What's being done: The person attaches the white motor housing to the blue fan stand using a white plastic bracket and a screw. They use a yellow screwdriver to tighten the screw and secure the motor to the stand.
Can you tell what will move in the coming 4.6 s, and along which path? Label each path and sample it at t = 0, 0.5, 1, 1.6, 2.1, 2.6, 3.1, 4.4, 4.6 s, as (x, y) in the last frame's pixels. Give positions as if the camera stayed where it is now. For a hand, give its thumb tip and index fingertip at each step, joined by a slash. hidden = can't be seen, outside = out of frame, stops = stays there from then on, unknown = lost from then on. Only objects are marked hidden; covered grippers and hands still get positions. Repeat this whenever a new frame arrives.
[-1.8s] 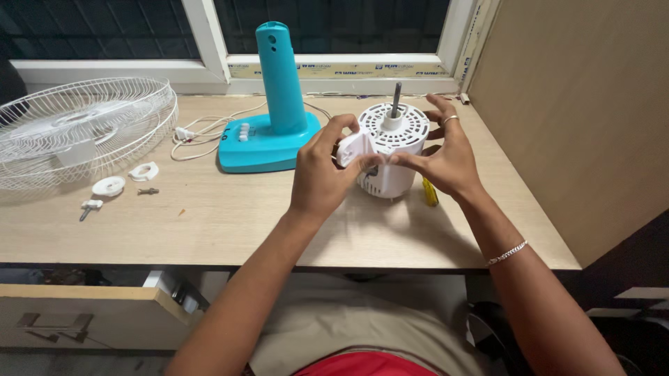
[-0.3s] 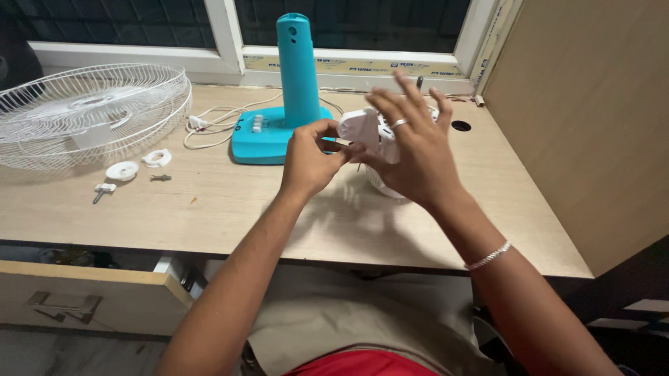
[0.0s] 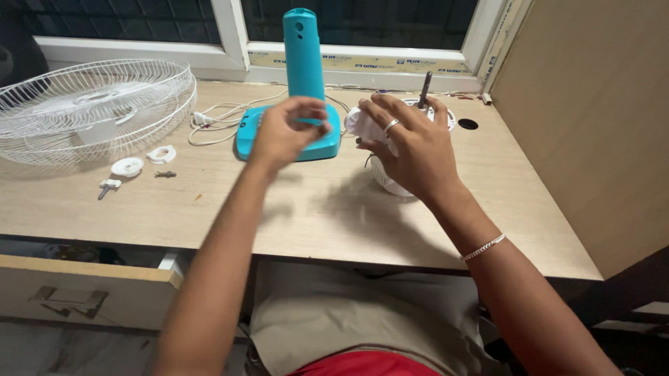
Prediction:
white fan motor housing with bracket: (402, 148) (402, 145) (414, 145) (442, 132) stops
blue fan stand: (302, 100) (301, 98) (300, 101) (308, 105) (317, 111) (320, 113) (327, 115) (309, 112) (279, 105)
left hand: (328, 128)/(324, 110) (269, 125)/(230, 124) (265, 126)/(239, 144) (276, 134)/(243, 142) (285, 136)/(251, 126) (293, 144)/(251, 147) (295, 143)/(260, 133) (276, 125)/(258, 120) (261, 121)/(206, 96)
right hand: (360, 148)/(361, 102) (368, 158)/(370, 102) (390, 139)/(381, 101) (422, 124)/(413, 88) stops

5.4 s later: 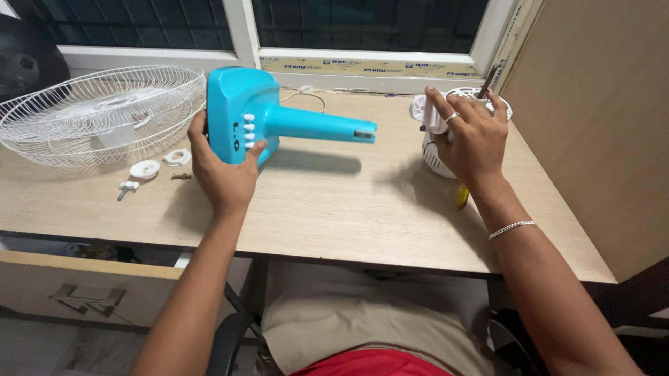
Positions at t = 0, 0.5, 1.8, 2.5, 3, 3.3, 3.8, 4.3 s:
white fan motor housing with bracket: (454, 134) (451, 135) (444, 121) (445, 110) (456, 107) (460, 111) (440, 118) (447, 131)
blue fan stand: (270, 119) (282, 136) (280, 138) (291, 137) (282, 138) (276, 142) (282, 136) (304, 119)
left hand: (267, 145)/(209, 111) (275, 170)/(230, 146) (383, 207)/(373, 198) (347, 167)/(347, 177) (348, 138)/(350, 152) (353, 140)/(350, 147) (356, 133)/(362, 143) (380, 133)/(388, 139)
right hand: (433, 126)/(427, 90) (433, 128)/(426, 90) (426, 120)/(423, 91) (428, 120)/(419, 92) (431, 133)/(419, 87) (434, 139)/(421, 90) (409, 155)/(407, 104) (466, 131)/(493, 106)

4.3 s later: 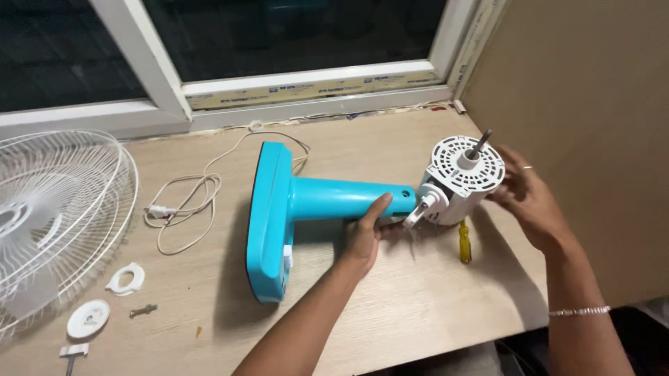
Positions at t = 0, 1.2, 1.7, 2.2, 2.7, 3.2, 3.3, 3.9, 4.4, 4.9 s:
white fan motor housing with bracket: (460, 183) (452, 196) (455, 212) (453, 213) (458, 209) stops
blue fan stand: (298, 205) (292, 216) (293, 218) (294, 216) (299, 216) (297, 214) (295, 214) (298, 214) (303, 213) (308, 214)
left hand: (388, 198)/(391, 193) (375, 196)/(375, 191) (373, 199)/(376, 195) (373, 197)/(373, 199) (374, 197)/(371, 197) (373, 199)/(371, 197) (374, 199)/(374, 198) (378, 203)/(380, 204) (386, 209)/(385, 209) (390, 211)/(387, 208)
right hand: (491, 193)/(502, 145) (452, 200)/(456, 164) (451, 196)/(461, 195) (441, 196)/(458, 204) (407, 210)/(402, 172) (413, 239)/(404, 195) (417, 237)/(408, 195) (417, 232)/(415, 187) (419, 231)/(414, 190) (426, 231)/(410, 191)

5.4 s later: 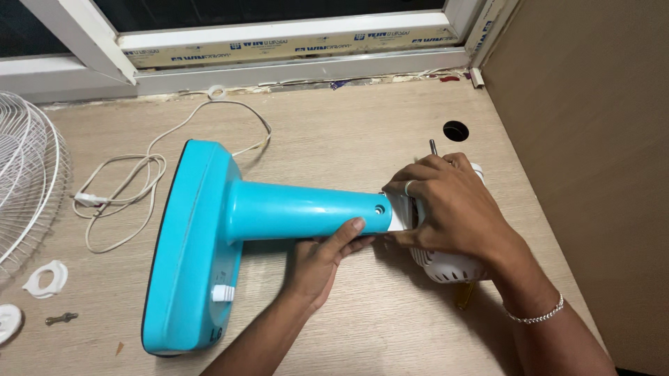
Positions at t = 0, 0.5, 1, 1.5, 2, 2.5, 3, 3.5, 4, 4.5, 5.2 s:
white fan motor housing with bracket: (446, 223) (446, 222) (456, 220) stops
blue fan stand: (234, 221) (235, 217) (213, 215) (224, 213) (218, 211) (224, 209) (224, 208) (222, 208) (219, 206) (221, 212) (194, 172)
left hand: (357, 222)/(358, 212) (353, 214)/(352, 205) (331, 197)/(331, 190) (340, 204)/(344, 195) (333, 192)/(337, 181) (339, 193)/(341, 180) (343, 195)/(343, 182) (341, 194)/(341, 183) (341, 199)/(341, 189) (348, 213)/(335, 188) (309, 191)/(310, 194)
right hand: (396, 247)/(384, 192) (399, 245)/(384, 192) (405, 242)/(391, 199) (402, 181)/(393, 162) (385, 169)/(377, 162) (388, 166)/(377, 162) (387, 167)/(376, 167) (385, 196)/(385, 168) (400, 205)/(399, 187) (415, 228)/(408, 207) (415, 243)/(392, 201)

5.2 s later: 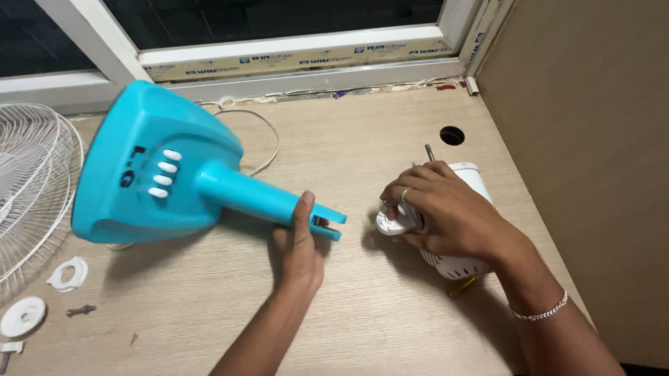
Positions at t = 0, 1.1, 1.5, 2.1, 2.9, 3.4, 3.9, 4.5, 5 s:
blue fan stand: (197, 180) (247, 165) (243, 179) (248, 192) (263, 205) (267, 201) (260, 215) (257, 223) (258, 218)
left hand: (305, 196)/(308, 199) (325, 179)/(321, 183) (330, 191)/(321, 186) (343, 205)/(338, 196) (365, 216)/(359, 210) (366, 212)/(370, 209) (371, 219)/(373, 210) stops
right hand: (408, 245)/(384, 204) (399, 237)/(373, 203) (395, 235)/(384, 220) (394, 240)/(384, 185) (402, 238)/(382, 171) (401, 239)/(377, 180) (405, 235)/(391, 164) (409, 234)/(397, 168) (409, 236)/(391, 182)

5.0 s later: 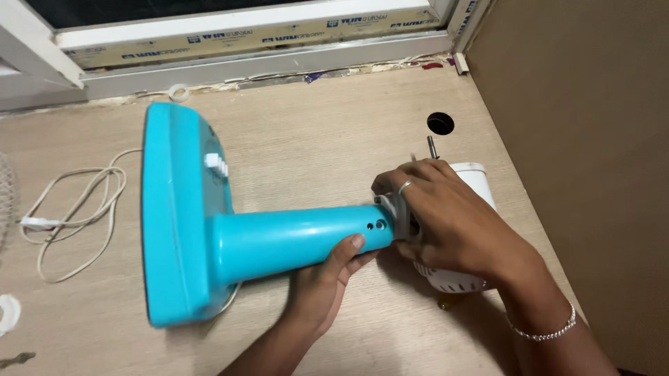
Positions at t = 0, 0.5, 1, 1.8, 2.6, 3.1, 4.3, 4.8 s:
blue fan stand: (226, 236) (234, 223) (236, 229) (236, 229) (236, 229) (236, 229) (225, 234) (226, 234)
screw with white wing knob: outside outside outside outside (290, 360) (403, 224) (367, 232) (375, 231)
left hand: (358, 237)/(358, 219) (348, 232)/(360, 224) (270, 329)/(271, 313) outside (293, 347)/(266, 328) (386, 284)/(382, 284) (337, 245)/(354, 236) (338, 247)/(354, 233)
right hand: (402, 255)/(381, 196) (415, 272)/(386, 210) (292, 366)/(272, 350) outside outside (411, 227)/(400, 208) (383, 256)/(369, 218) (391, 237)/(376, 192)

